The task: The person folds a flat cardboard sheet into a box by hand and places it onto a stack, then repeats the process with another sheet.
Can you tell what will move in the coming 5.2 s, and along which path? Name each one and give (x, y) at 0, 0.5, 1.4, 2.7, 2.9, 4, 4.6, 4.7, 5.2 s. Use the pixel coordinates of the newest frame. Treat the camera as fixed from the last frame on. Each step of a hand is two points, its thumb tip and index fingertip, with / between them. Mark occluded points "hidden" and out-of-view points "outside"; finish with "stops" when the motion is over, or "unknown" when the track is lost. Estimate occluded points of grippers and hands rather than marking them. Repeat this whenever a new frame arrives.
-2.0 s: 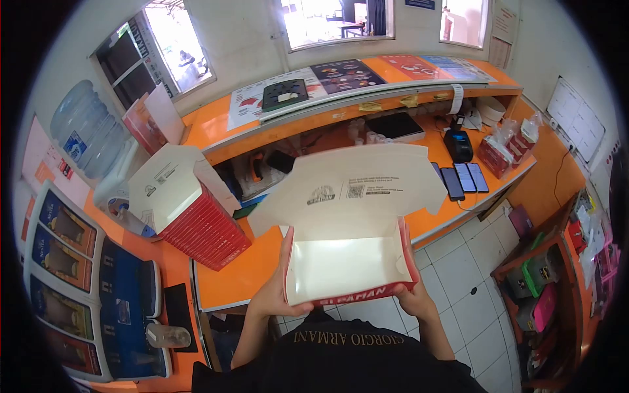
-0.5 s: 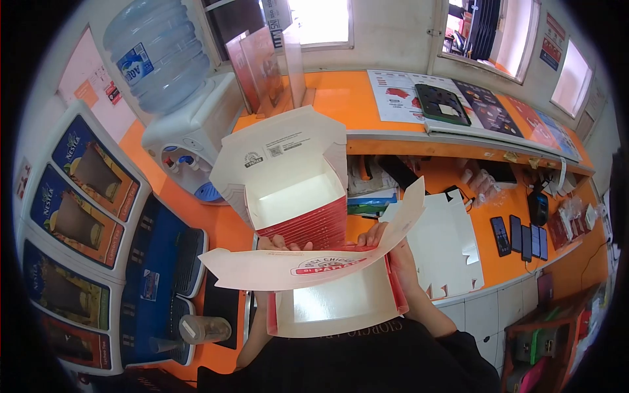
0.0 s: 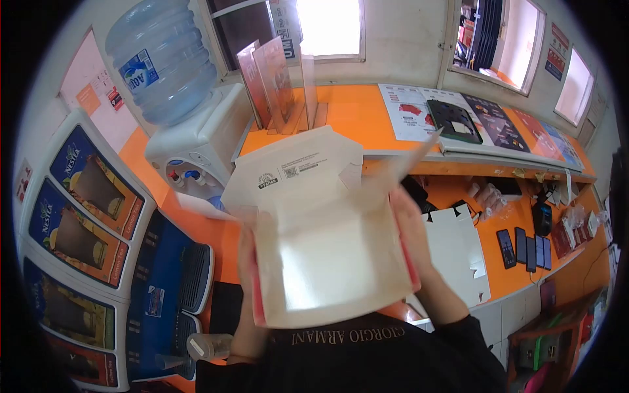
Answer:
red and white cardboard food box: (332, 257) (310, 184) (297, 202) (305, 211) (304, 214) (312, 207) stops
red and white cardboard food box: (454, 255) (454, 255) (454, 255) (454, 255) (454, 255) (457, 312) (420, 359) (423, 361) (416, 354)
left hand: (260, 228)/(271, 236) (262, 192)/(262, 190) (255, 229)/(249, 194) (264, 234)/(255, 206) (266, 232)/(255, 204) (398, 311)/(418, 302) (443, 356)/(441, 345) (446, 361)/(447, 348) (434, 364)/(439, 348)
right hand: (393, 187)/(376, 197) (360, 141)/(356, 134) (342, 192)/(336, 172) (352, 189)/(342, 171) (349, 185)/(343, 174) (452, 324)/(462, 328) (456, 363)/(466, 350) (462, 359)/(468, 349) (445, 364)/(453, 359)

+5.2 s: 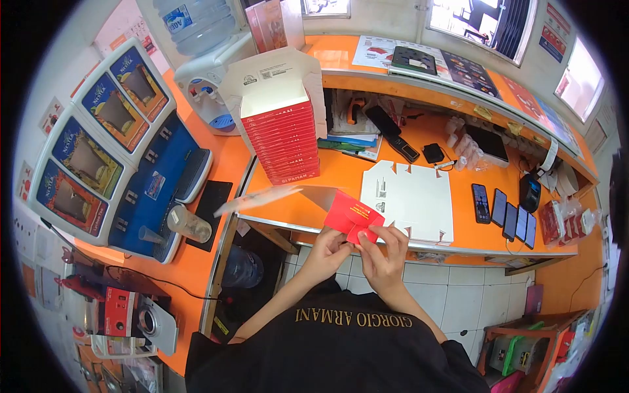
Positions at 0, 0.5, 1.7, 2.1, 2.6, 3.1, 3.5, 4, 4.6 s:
red and white cardboard food box: (324, 208) (331, 209) (360, 264) (370, 247) (355, 244) (330, 234) (337, 234) (338, 232) (345, 261)
left hand: (351, 243)/(356, 223) (342, 248)/(351, 237) (334, 256)/(336, 244) (330, 251)/(339, 244) (340, 235)/(348, 227) (327, 236)/(334, 222) (346, 244)/(351, 233) (342, 259)/(349, 246) (336, 270)/(342, 262)
right hand: (360, 244)/(363, 231) (370, 243)/(367, 230) (377, 282)/(386, 250) (422, 233)/(429, 232) (352, 289)/(358, 271) (363, 258)/(370, 241) (364, 267)/(367, 257) (363, 258)/(367, 236) (368, 266)/(375, 240)

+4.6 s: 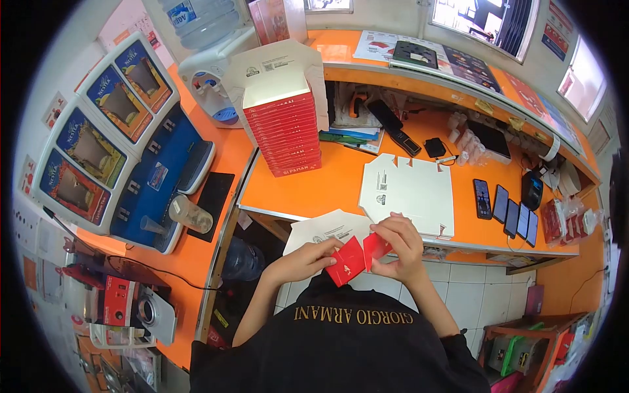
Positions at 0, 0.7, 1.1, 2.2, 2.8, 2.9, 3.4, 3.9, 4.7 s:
red and white cardboard food box: (344, 251) (339, 227) (374, 202) (340, 198) (325, 239) (320, 234) (283, 101) (277, 71) (269, 80)
left hand: (334, 259)/(340, 251) (326, 258)/(329, 256) (344, 253)/(355, 236) (319, 242)/(285, 182) (273, 201)/(288, 201) (274, 199)/(278, 206) (227, 91)/(236, 91) (250, 80)/(248, 78) (241, 95)/(242, 85)
right hand: (366, 254)/(372, 227) (357, 256)/(366, 253) (367, 237)/(370, 232) (369, 231)/(395, 181) (388, 197)/(367, 197) (377, 196)/(358, 197) (324, 73)/(323, 72) (304, 46)/(307, 49) (300, 75)/(304, 68)

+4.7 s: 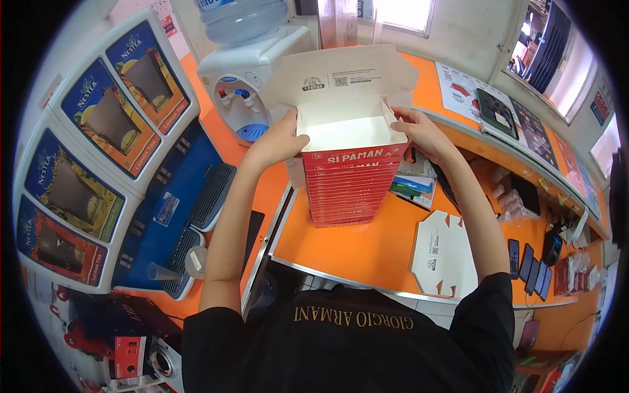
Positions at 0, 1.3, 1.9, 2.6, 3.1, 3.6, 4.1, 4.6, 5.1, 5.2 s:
red and white cardboard food box: (346, 120) (345, 129) (348, 138) (348, 136) (350, 131) (352, 124) stops
left hand: (304, 135)/(300, 115) (300, 139)/(296, 125) (299, 140)/(300, 131) (296, 143)/(293, 134) (329, 165)/(323, 141) (334, 178)/(335, 155) (408, 266)/(399, 250) (425, 264)/(408, 250) stops
right hand: (393, 125)/(389, 110) (394, 118)/(383, 99) (398, 128)/(391, 113) (400, 125)/(391, 116) (378, 152)/(387, 139) (387, 170)/(395, 145) (469, 258)/(491, 253) (476, 255)/(491, 253) (483, 251)/(496, 245) (487, 250)/(494, 245)

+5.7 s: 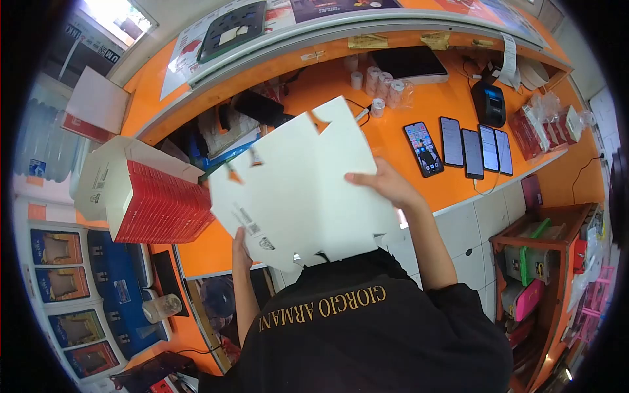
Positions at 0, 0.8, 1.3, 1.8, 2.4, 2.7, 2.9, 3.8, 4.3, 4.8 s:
red and white cardboard food box: (300, 189) (343, 189) (357, 165) (355, 162) (345, 182) (336, 186) (334, 187) (243, 250) (286, 196) (324, 204)
left hand: (238, 224)/(250, 216) (296, 208)/(311, 205) (311, 187)/(325, 172) (280, 181)/(288, 164) (278, 187)/(280, 180) (280, 196)/(259, 182) (274, 195)/(254, 180) (267, 222)/(262, 208) (297, 228)/(284, 199) (296, 232)/(299, 214)
right hand: (347, 173)/(344, 168) (367, 151)/(367, 138) (332, 166)/(355, 126) (390, 151)/(362, 131) (372, 136)/(369, 136) (360, 147)/(362, 130) (352, 150)/(350, 140) (285, 233)/(282, 209) (293, 220)/(299, 207) (319, 225)/(306, 209)

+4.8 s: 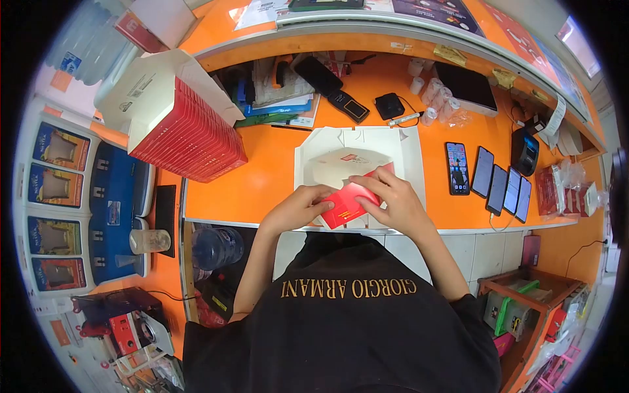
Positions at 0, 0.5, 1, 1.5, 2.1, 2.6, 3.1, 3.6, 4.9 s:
red and white cardboard food box: (354, 187) (351, 183) (380, 161) (347, 156) (339, 145) (320, 162) (319, 159) (330, 187) outside
left hand: (330, 200)/(338, 184) (337, 208)/(344, 201) (301, 156)/(274, 124) (309, 166)/(313, 154) (322, 167)/(314, 142) (315, 171)/(318, 151) (318, 168)/(314, 146) (303, 219)/(304, 186) outside
right hand: (361, 198)/(356, 178) (364, 192)/(370, 175) (408, 177)/(427, 156) (352, 210)/(359, 175) (351, 208)/(367, 184) (363, 194)/(377, 172) (343, 205)/(348, 183) (320, 242)/(332, 229) outside

